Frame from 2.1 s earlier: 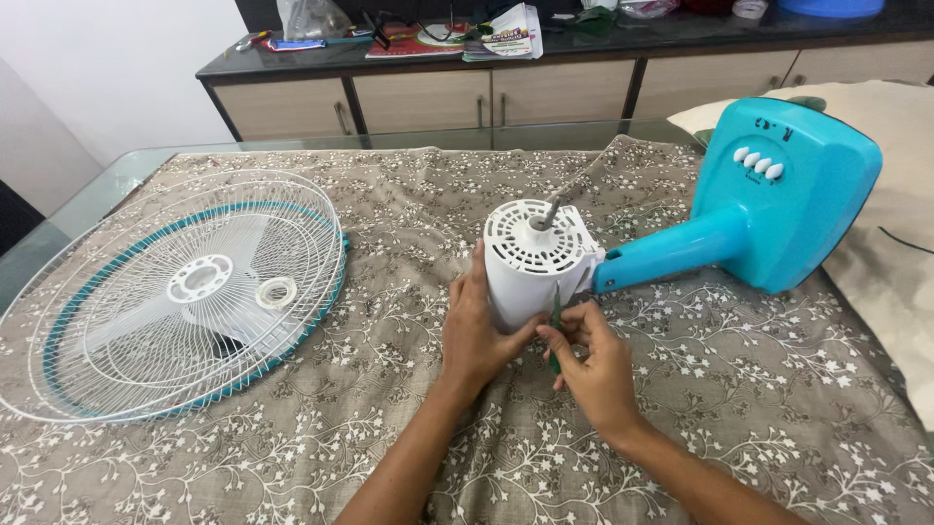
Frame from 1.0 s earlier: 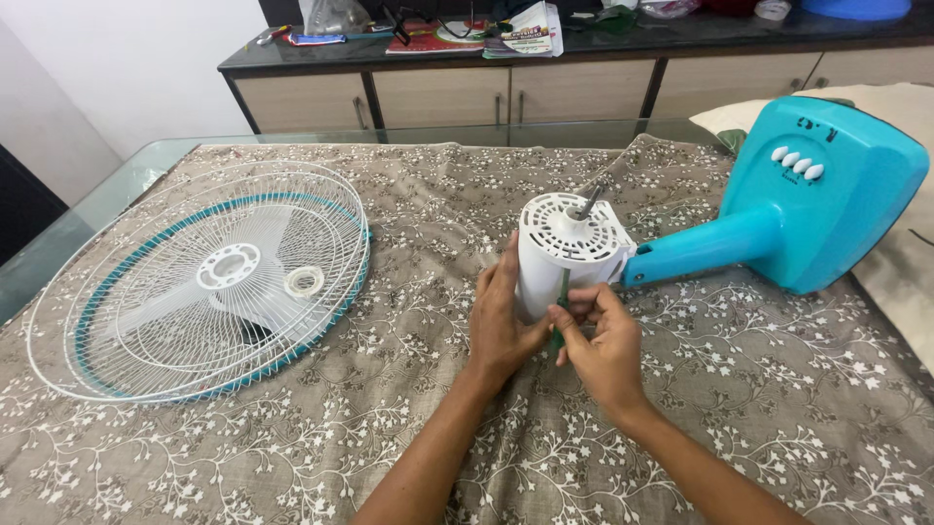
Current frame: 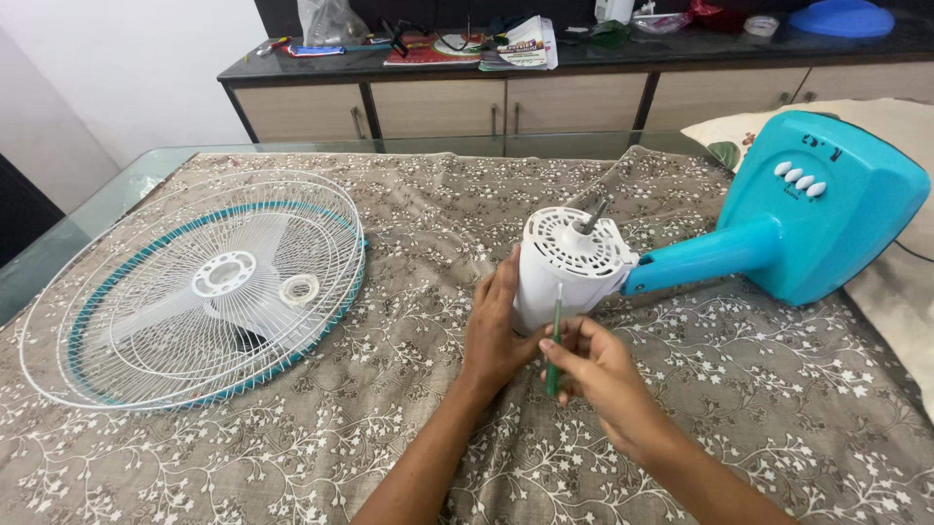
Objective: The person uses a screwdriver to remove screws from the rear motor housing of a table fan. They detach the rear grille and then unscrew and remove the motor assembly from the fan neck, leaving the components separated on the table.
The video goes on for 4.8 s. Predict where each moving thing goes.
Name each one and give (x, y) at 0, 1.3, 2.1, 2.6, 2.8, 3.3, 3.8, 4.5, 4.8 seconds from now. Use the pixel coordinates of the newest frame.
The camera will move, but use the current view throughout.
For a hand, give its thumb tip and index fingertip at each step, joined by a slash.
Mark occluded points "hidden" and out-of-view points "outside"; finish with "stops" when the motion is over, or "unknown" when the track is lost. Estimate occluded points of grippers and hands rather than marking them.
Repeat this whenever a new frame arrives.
green-handled screwdriver: (555, 346) hidden (627, 226) (629, 233) (633, 229) (629, 220) (631, 218) (623, 212) (597, 220)
round white vented motor cover: (575, 244) (565, 239) (559, 241) (562, 250) (568, 252) (566, 251) (565, 247) (551, 247) (528, 248)
teal table fan body with white motor housing: (712, 255) (735, 246) (730, 243) (736, 244) (741, 241) (739, 242) (740, 240) (732, 243) (716, 252)
left hand: (560, 337)/(513, 248) (566, 317)/(508, 245) (564, 323)/(507, 249) (563, 328)/(506, 251) (562, 329)/(506, 251) (563, 326)/(508, 249) (563, 327)/(507, 250) (562, 327)/(497, 252) (553, 321)/(506, 268)
right hand: (545, 342)/(546, 338) (597, 293)/(589, 208) (597, 285)/(577, 206) (615, 285)/(577, 208) (614, 285)/(579, 196) (612, 295)/(581, 187) (614, 293)/(581, 185) (594, 283)/(577, 173) (569, 291)/(548, 186)

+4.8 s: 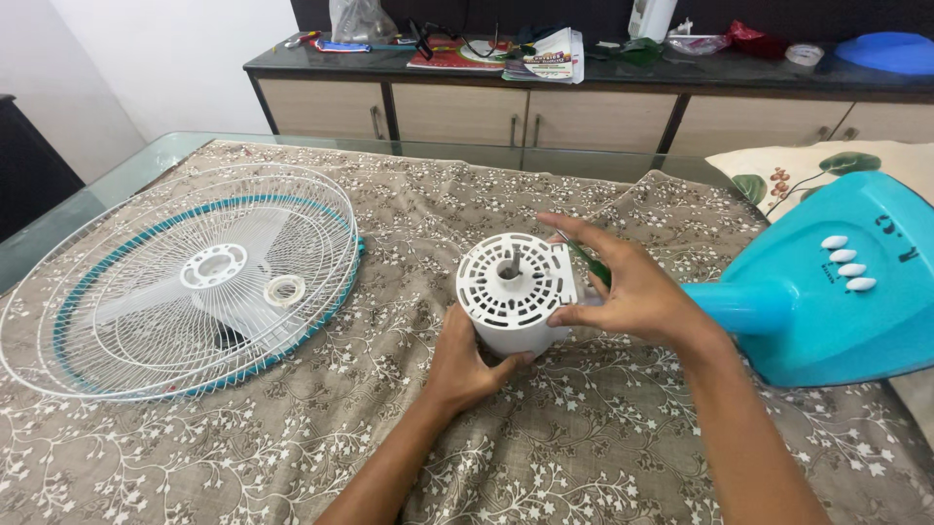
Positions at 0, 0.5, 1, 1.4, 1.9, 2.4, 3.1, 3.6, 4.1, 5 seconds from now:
green-handled screwdriver: (587, 258) (623, 259) (620, 260) (618, 259) (621, 257) (627, 254) (631, 243) (596, 263) (590, 266) (609, 269)
round white vented motor cover: (511, 280) (537, 278) (550, 280) (548, 273) (542, 269) (542, 264) (532, 235) (385, 211) (397, 277) (408, 281)
teal table fan body with white motor housing: (715, 306) (736, 301) (745, 304) (740, 302) (738, 300) (737, 296) (736, 298) (711, 304) (701, 307) (723, 304)
left hand: (535, 358)/(493, 295) (544, 360)/(488, 279) (566, 257)/(554, 213) (549, 237)/(548, 197) (547, 234)/(539, 212) (550, 239)/(537, 215) (486, 203)/(493, 185) (343, 178)/(341, 151) (384, 259)/(378, 235) (490, 246)/(467, 254)
right hand: (550, 331)/(538, 217) (582, 324)/(569, 223) (581, 325)/(565, 230) (573, 314)/(565, 226) (567, 309)/(565, 222) (573, 306)/(571, 214) (564, 286)/(581, 189) (550, 321)/(560, 210) (550, 322)/(548, 255) (573, 322)/(565, 239)

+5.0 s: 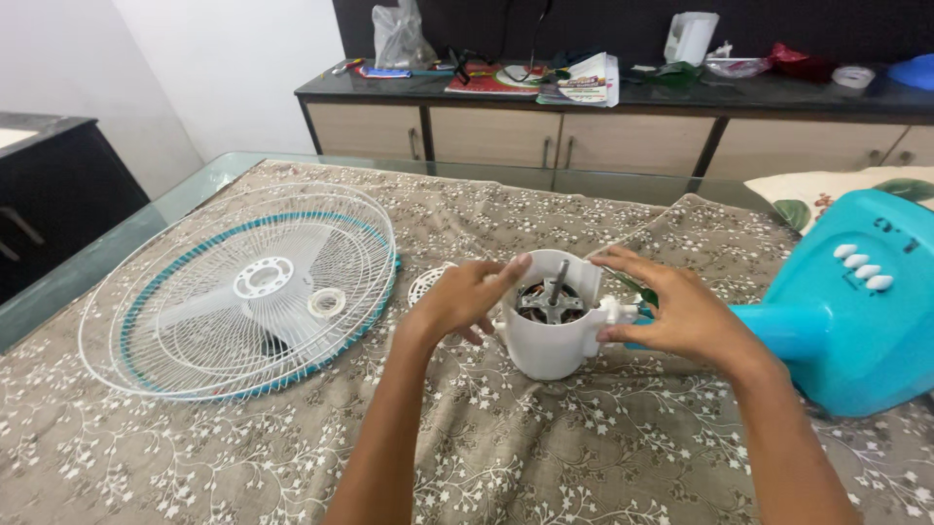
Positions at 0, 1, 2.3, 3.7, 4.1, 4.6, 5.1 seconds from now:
green-handled screwdriver: (639, 290) hidden hidden (654, 382) (650, 380) (669, 368) (662, 376)
teal table fan body with white motor housing: (754, 328) (737, 335) (733, 341) (746, 345) stops
left hand: (523, 265)/(499, 272) (573, 373)/(518, 294) (516, 348)/(510, 299) (612, 345)/(614, 340) (614, 336)/(614, 325) (616, 335)/(625, 325) (618, 347)/(619, 344)
right hand: (602, 341)/(596, 260) (702, 352)/(721, 310) (709, 378)/(711, 331) (648, 390)/(651, 360) (646, 386)/(650, 362) (661, 377)/(669, 350) (638, 363)/(647, 344)

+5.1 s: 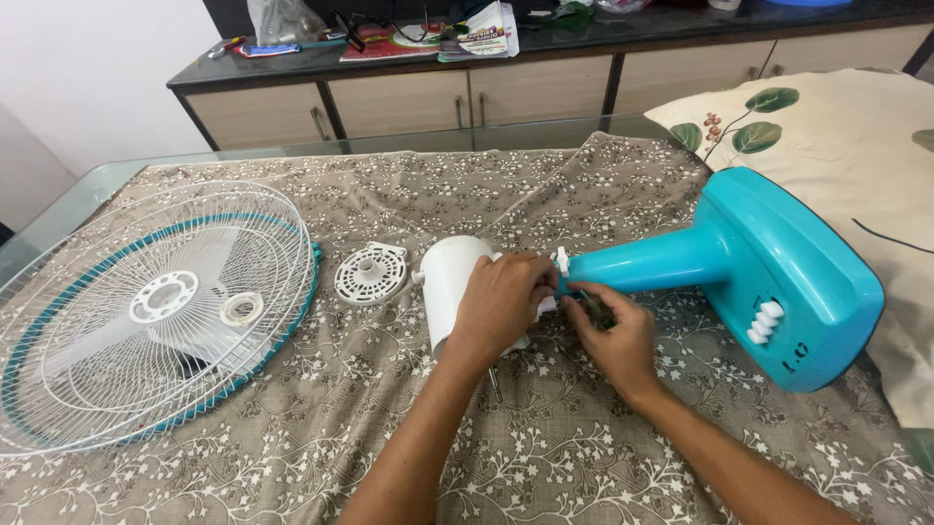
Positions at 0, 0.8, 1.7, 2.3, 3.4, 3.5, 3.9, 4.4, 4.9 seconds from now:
left hand: (546, 290)/(546, 287) (547, 285)/(546, 281) (548, 288)/(545, 285) (545, 286)/(544, 283) (524, 258)/(523, 258) (522, 259)/(524, 256) (525, 263)/(526, 258) (533, 270)/(530, 263) (539, 283)/(537, 261)
right hand: (568, 302)/(573, 282) (585, 304)/(583, 287) (561, 301)/(567, 291) (568, 306)/(571, 282) (568, 309)/(571, 299) (585, 312)/(568, 288) (595, 311)/(578, 289) (590, 298)/(580, 281) (565, 302)/(566, 281)

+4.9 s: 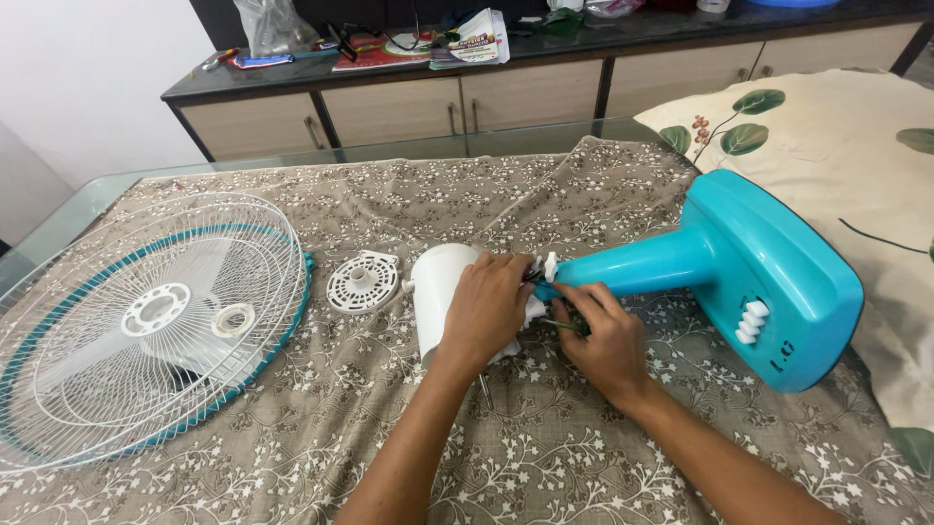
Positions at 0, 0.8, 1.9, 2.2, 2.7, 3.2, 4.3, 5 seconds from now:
green-handled screwdriver: (572, 327) (567, 319) (554, 284) (556, 286) (555, 282) (560, 281) (557, 287) (599, 283)
right hand: (555, 307)/(556, 285) (550, 303)/(554, 284) (553, 289)/(537, 267) (549, 291)/(543, 270) (551, 289)/(534, 262) (553, 287)/(539, 261) (553, 291)/(541, 264) (583, 299)/(582, 285)

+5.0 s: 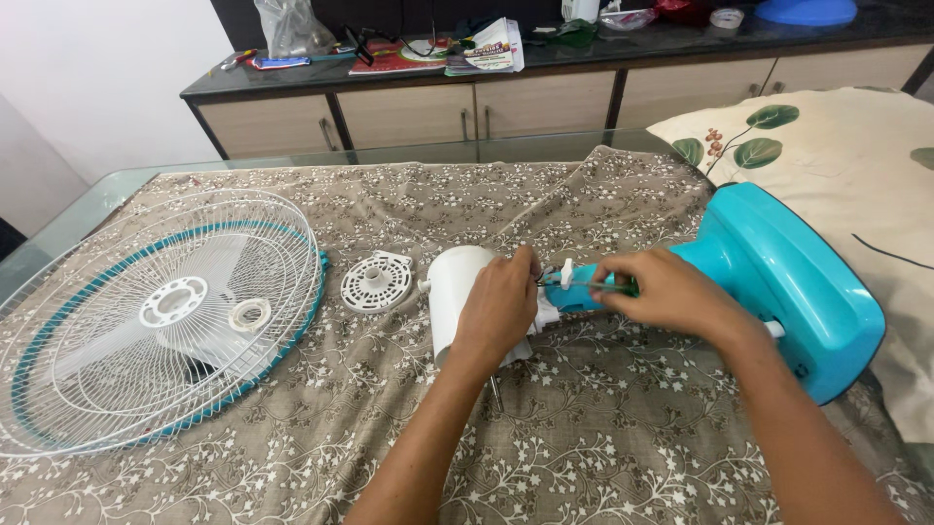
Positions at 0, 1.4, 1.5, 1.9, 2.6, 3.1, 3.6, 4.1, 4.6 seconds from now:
green-handled screwdriver: (613, 287) (600, 433) stops
left hand: (532, 277)/(530, 270) (521, 283)/(540, 259) (521, 293)/(545, 269) (552, 297)/(543, 268) stops
right hand: (596, 303)/(596, 290) (557, 281)/(567, 256) (563, 280)/(569, 259) (576, 275)/(582, 263) (575, 287)/(574, 265) (580, 278)/(586, 262) (563, 286)/(571, 261) (576, 278)/(581, 266) (559, 290)/(570, 266)

